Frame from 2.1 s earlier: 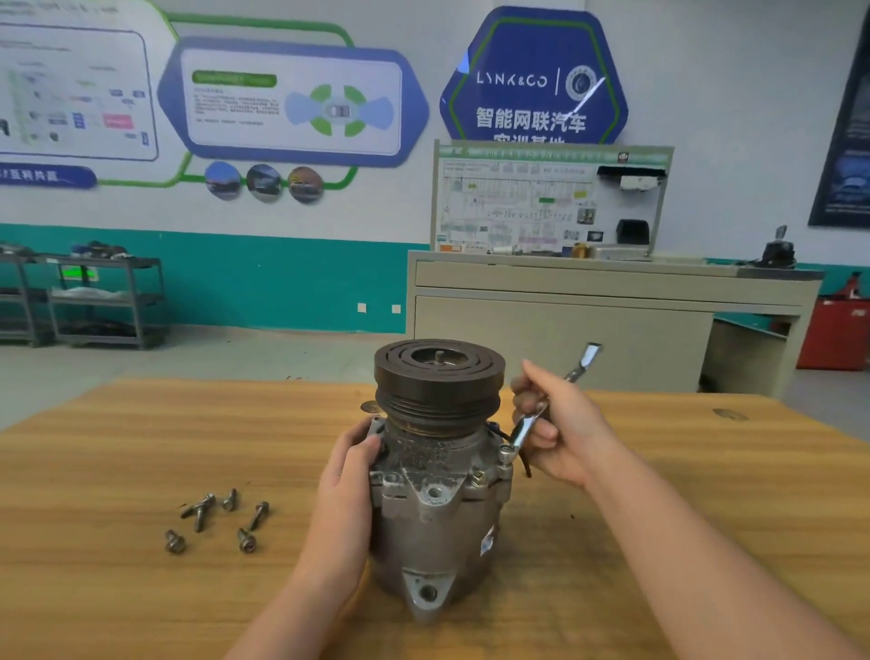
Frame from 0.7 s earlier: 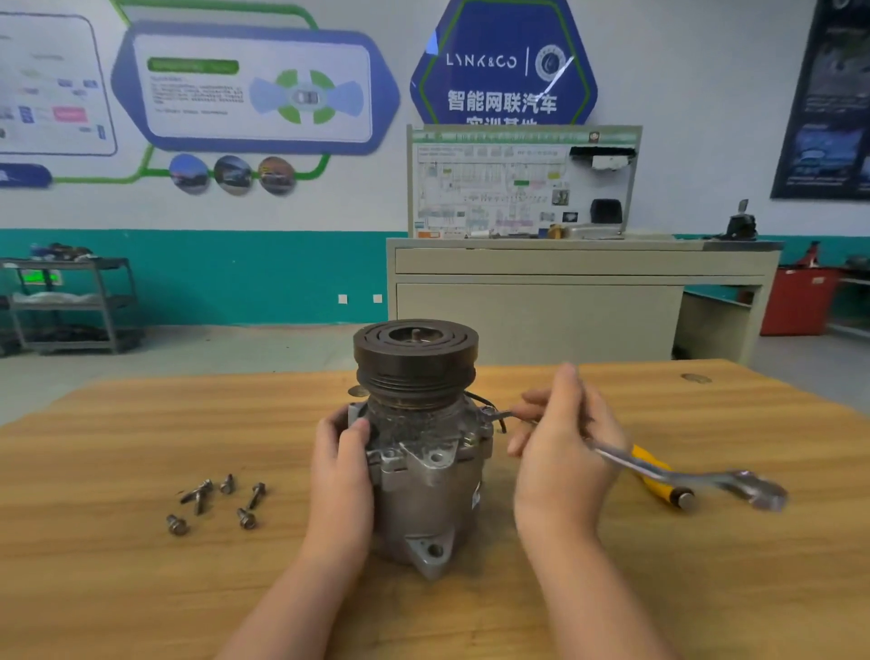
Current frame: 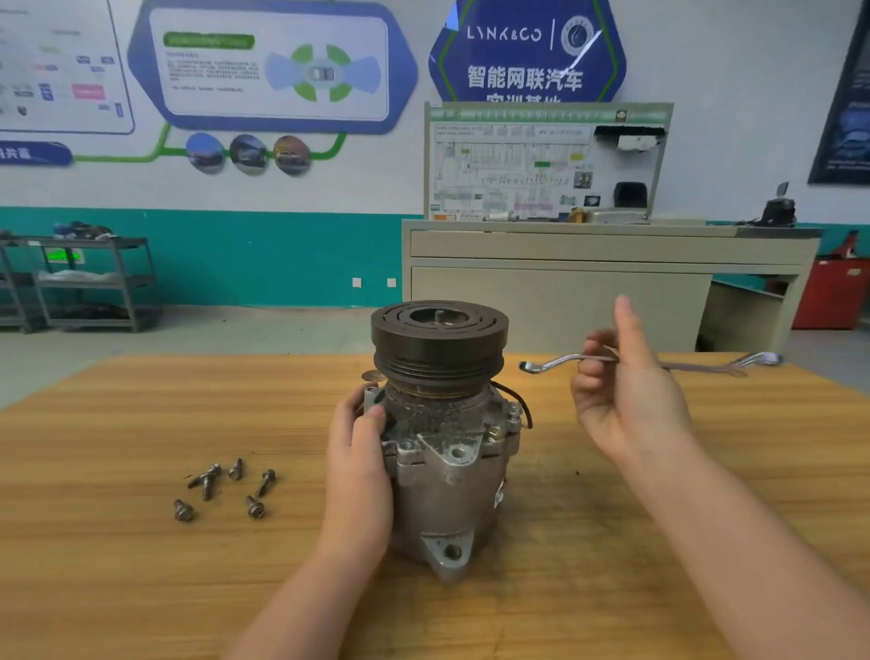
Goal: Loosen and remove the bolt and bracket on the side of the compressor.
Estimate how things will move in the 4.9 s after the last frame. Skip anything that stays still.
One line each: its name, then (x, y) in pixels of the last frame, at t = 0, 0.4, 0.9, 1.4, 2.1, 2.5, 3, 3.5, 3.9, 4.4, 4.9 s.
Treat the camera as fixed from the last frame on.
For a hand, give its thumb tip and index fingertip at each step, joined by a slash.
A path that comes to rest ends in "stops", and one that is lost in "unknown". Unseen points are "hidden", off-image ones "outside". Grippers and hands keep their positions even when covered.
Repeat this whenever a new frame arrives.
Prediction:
chrome offset ring wrench: (646, 363) (663, 430) (602, 369) (615, 355) (560, 434) (626, 369) (653, 362) (687, 389) (575, 445) (586, 368) (689, 392)
right hand: (618, 299)/(597, 334) (573, 340)/(553, 375) (547, 335)/(560, 356) (585, 313)/(590, 324) (547, 357)/(526, 389) (596, 327)/(567, 356) (636, 336)/(620, 335) (610, 363)/(607, 366) (536, 403)/(524, 397) (590, 350)/(570, 350) (618, 362)/(628, 365)

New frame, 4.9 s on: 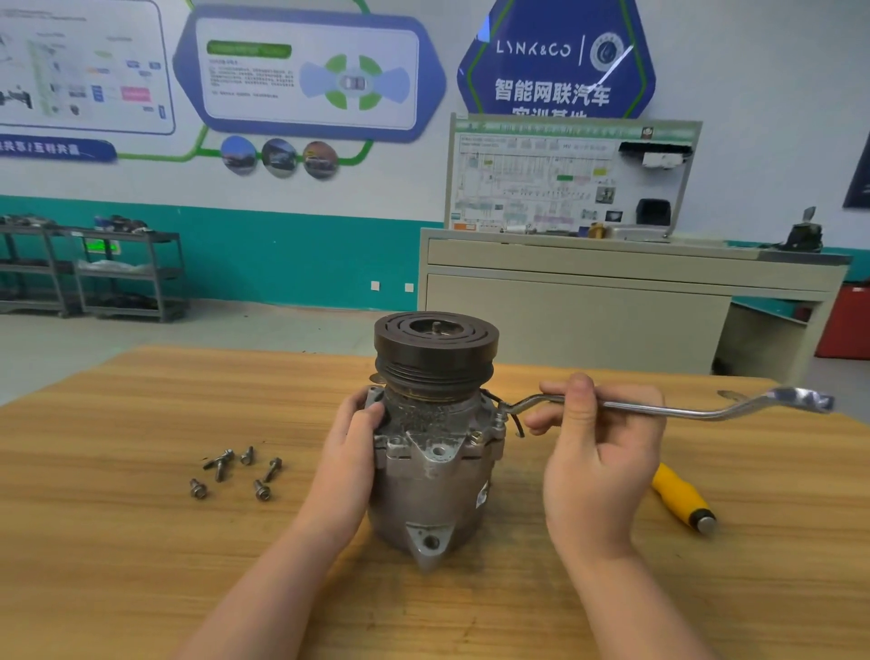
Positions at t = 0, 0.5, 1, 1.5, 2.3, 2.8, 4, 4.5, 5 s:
chrome offset ring wrench: (646, 410) (549, 464) (572, 463) (565, 472) (545, 452) (563, 461) (540, 452) (555, 455) (581, 446)
left hand: (375, 401)/(390, 386) (375, 401)/(384, 381) (373, 401)/(381, 376) (383, 393)/(394, 379) (359, 381)/(368, 363) (468, 447)/(450, 415) (478, 442)/(474, 433) (475, 441)/(470, 428) (482, 437)/(476, 423)
right hand: (587, 378)/(593, 382) (482, 418)/(492, 416) (496, 407)/(501, 407) (486, 416)/(483, 418) (487, 416)/(497, 416) (485, 410)/(496, 410) (488, 416)/(494, 415) (491, 409)/(497, 414) (513, 390)/(513, 397)

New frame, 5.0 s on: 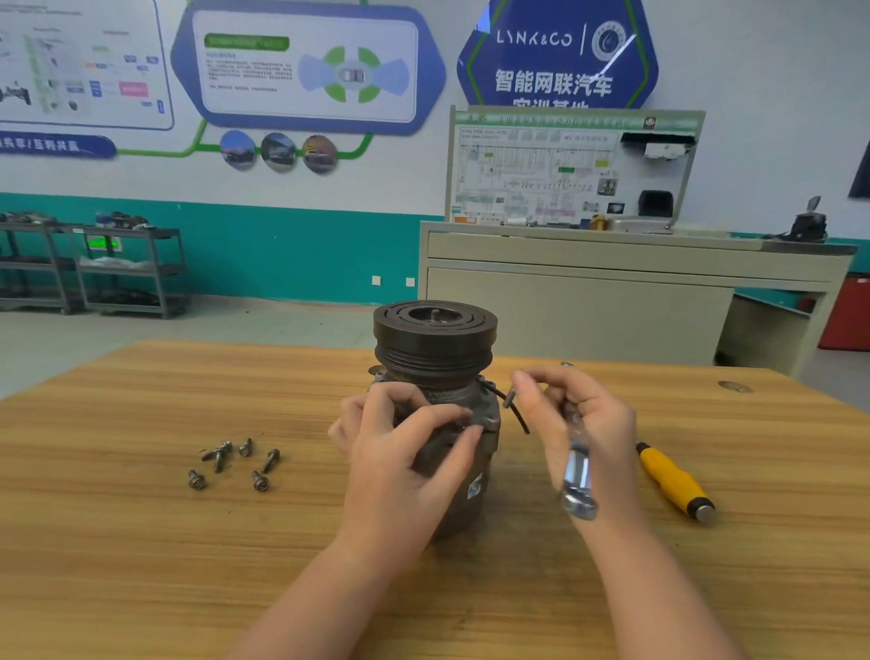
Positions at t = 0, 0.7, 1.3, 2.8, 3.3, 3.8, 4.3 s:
chrome offset ring wrench: (575, 433) (626, 427) (616, 451) (593, 502) (633, 480) (607, 376) (618, 464)
steel flange bolt: (511, 396) hidden hidden (238, 471) stops
left hand: (475, 424)/(470, 412) (239, 441)/(212, 460) (268, 399)/(247, 410) (361, 387)/(373, 366) stops
right hand: (507, 378)/(507, 385) (632, 346)/(568, 325) (556, 386)/(557, 375) (518, 407)/(518, 447) (556, 386)/(548, 437) (603, 325)/(570, 362) (521, 388)/(530, 433)

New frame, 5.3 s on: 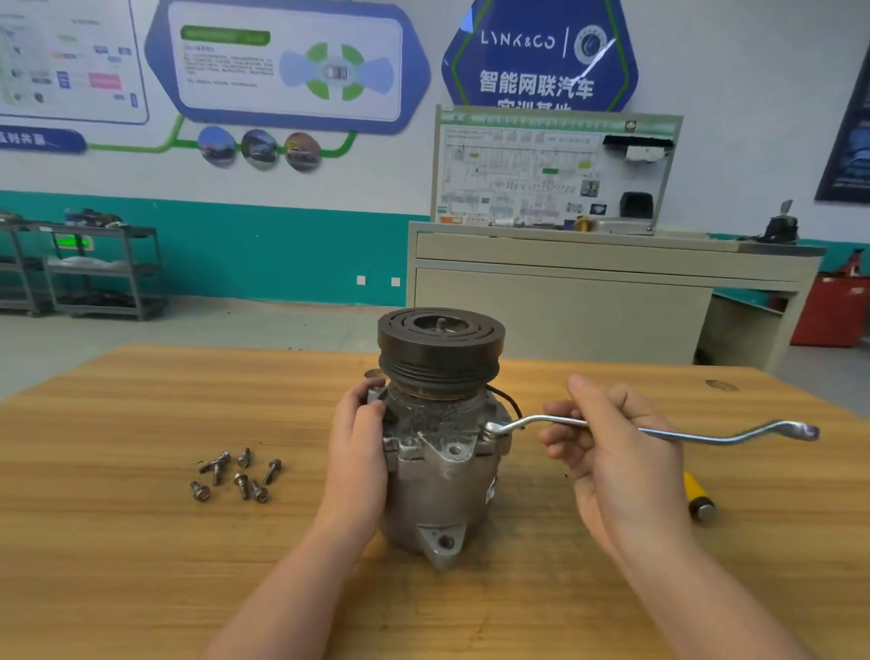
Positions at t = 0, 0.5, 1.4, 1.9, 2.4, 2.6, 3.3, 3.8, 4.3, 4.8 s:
chrome offset ring wrench: (646, 431) (641, 437) (577, 498) (566, 374) (547, 441) (546, 440) (547, 444) (661, 449) (608, 518) (574, 403)
left hand: (373, 400)/(388, 374) (370, 398)/(390, 375) (370, 396)/(392, 377) (372, 394)/(394, 375) (375, 396)/(395, 375) (375, 396)/(397, 377) (376, 395)/(394, 375) (375, 395)/(393, 373) (501, 442)/(512, 432) (490, 439)/(506, 434)
right hand: (571, 376)/(582, 414) (556, 383)/(575, 428) (517, 401)/(533, 466) (537, 330)/(548, 366) (487, 441)/(491, 422) (485, 437)/(488, 429) (507, 410)/(492, 417) (599, 388)/(592, 402) (519, 428)/(520, 446) (554, 380)/(538, 393)

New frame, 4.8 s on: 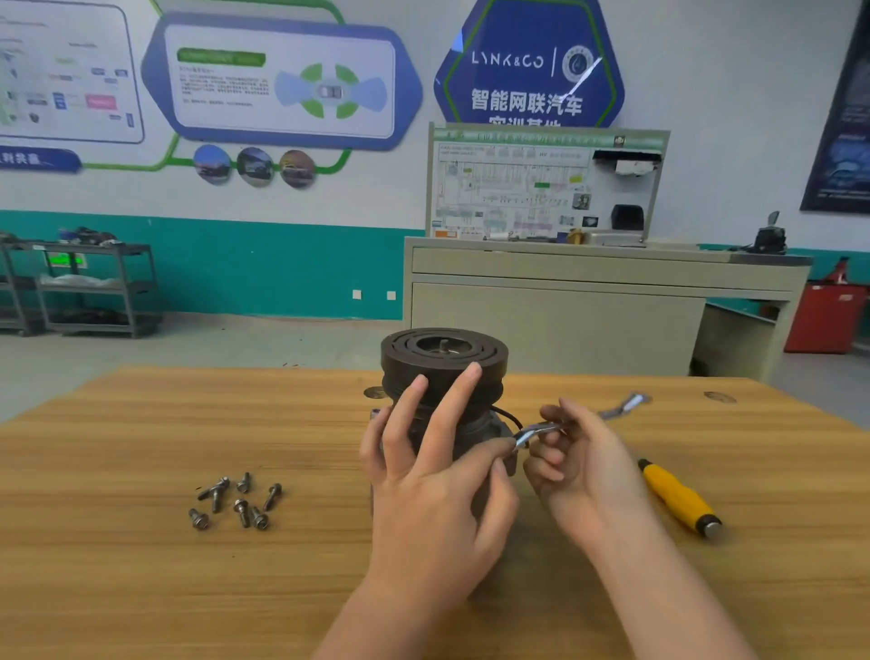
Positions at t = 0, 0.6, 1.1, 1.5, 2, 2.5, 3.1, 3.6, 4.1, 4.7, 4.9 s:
chrome offset ring wrench: (578, 422) (643, 548) (647, 541) (551, 532) (609, 404) (667, 463) (643, 433) (637, 411) (631, 560) (609, 400) (653, 451)
metal compressor with pulley: (446, 456) (439, 461) (443, 459) (441, 459) (461, 434) (468, 434) (463, 431) (455, 425) (455, 430) (451, 416) (453, 421)
left hand: (497, 462)/(512, 456) (353, 407)/(342, 377) (385, 410)/(384, 388) (381, 414)/(385, 393) (505, 502)/(374, 368) (512, 486)/(415, 383) (504, 482)/(390, 383) (485, 480)/(412, 388) (490, 481)/(415, 387) (473, 479)/(377, 390) (473, 479)/(381, 393)
right hand: (557, 399)/(542, 412) (572, 481)/(550, 473) (564, 467)/(549, 460) (489, 456)/(500, 454) (585, 390)/(589, 388) (578, 421)/(588, 428) (553, 411)/(599, 432) (567, 398)/(609, 416) (526, 442)/(547, 494) (559, 369)/(573, 394) (561, 412)/(603, 441)

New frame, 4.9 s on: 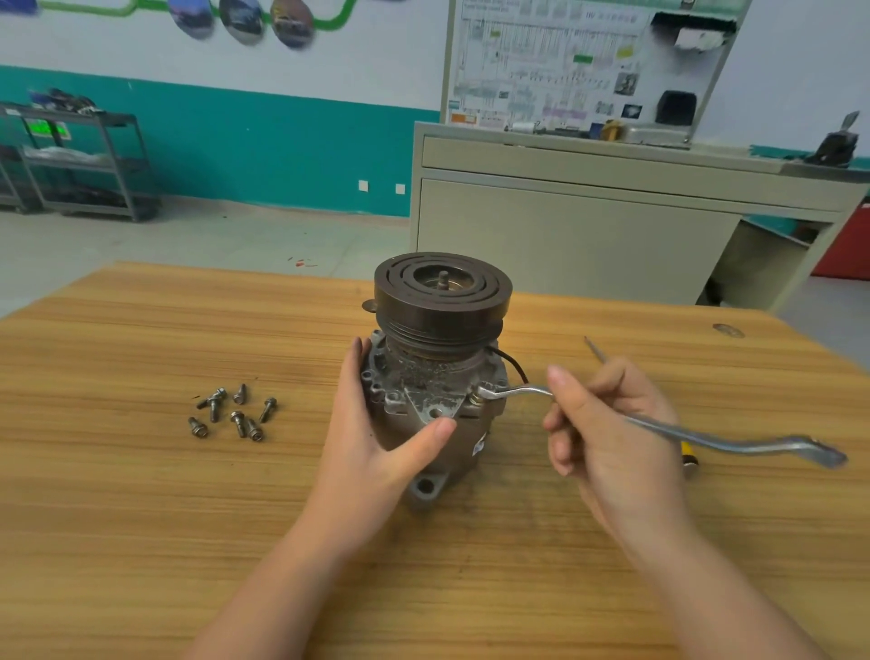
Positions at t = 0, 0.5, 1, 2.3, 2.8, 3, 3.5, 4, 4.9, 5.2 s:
chrome offset ring wrench: (646, 423) (640, 411) (670, 379) (645, 412) (639, 411) (541, 340) (645, 415) (617, 374) (564, 477) (637, 462)
left hand: (454, 428)/(367, 329) (452, 428)/(368, 330) (450, 431)/(372, 334) (447, 423)/(378, 332) stops
right hand: (555, 371)/(594, 405) (541, 376)/(578, 401) (581, 325)/(610, 371) (555, 355)/(587, 407) (540, 362)/(568, 411) (508, 331)/(547, 349) (556, 347)/(573, 409) (532, 350)/(575, 382) (485, 378)/(524, 438) (520, 390)/(543, 429)

